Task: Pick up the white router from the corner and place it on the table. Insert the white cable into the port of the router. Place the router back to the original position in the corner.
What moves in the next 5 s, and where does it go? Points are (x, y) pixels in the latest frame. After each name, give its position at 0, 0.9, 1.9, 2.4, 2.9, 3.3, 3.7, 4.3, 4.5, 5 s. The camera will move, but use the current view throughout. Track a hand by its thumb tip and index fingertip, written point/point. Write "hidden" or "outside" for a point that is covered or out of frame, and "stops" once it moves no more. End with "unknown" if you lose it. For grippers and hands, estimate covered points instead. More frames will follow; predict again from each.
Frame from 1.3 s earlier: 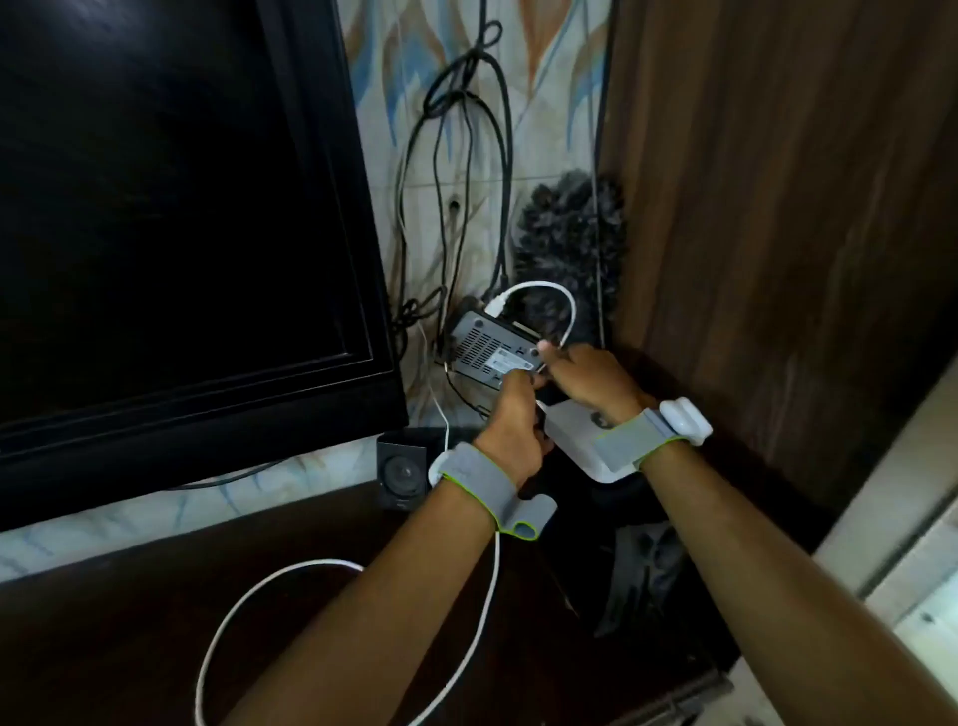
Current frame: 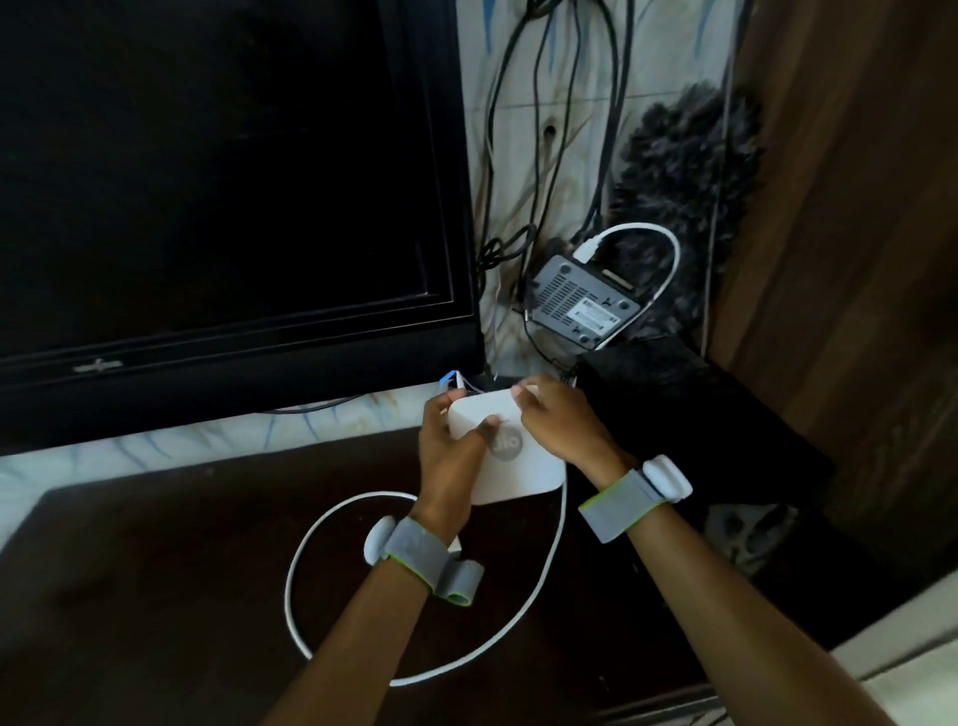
white Jio router: (506, 445) (398, 541) (394, 545) (394, 543) (393, 547) (392, 546) (389, 549) (396, 546) (427, 521) (563, 440)
thick white cable: (486, 645) (486, 645) (415, 663) (416, 625) (428, 622) (437, 622) (447, 621) (473, 613) stops
left hand: (488, 425)/(464, 399) (390, 529)/(378, 495) (386, 534)/(374, 507) (387, 533)/(374, 507) (387, 535)/(373, 507) (386, 535)/(373, 509) (385, 537)/(372, 511) (389, 530)/(379, 503) (401, 499)/(398, 475) (530, 471)/(522, 402)
right hand: (512, 392)/(515, 393) (406, 495)/(419, 499) (457, 521)/(454, 517) (415, 476)/(414, 458) (411, 487)/(409, 471) (407, 493)/(405, 476) (408, 496)/(406, 480) (407, 528)/(408, 522) (438, 484)/(438, 496) (600, 358)/(597, 408)

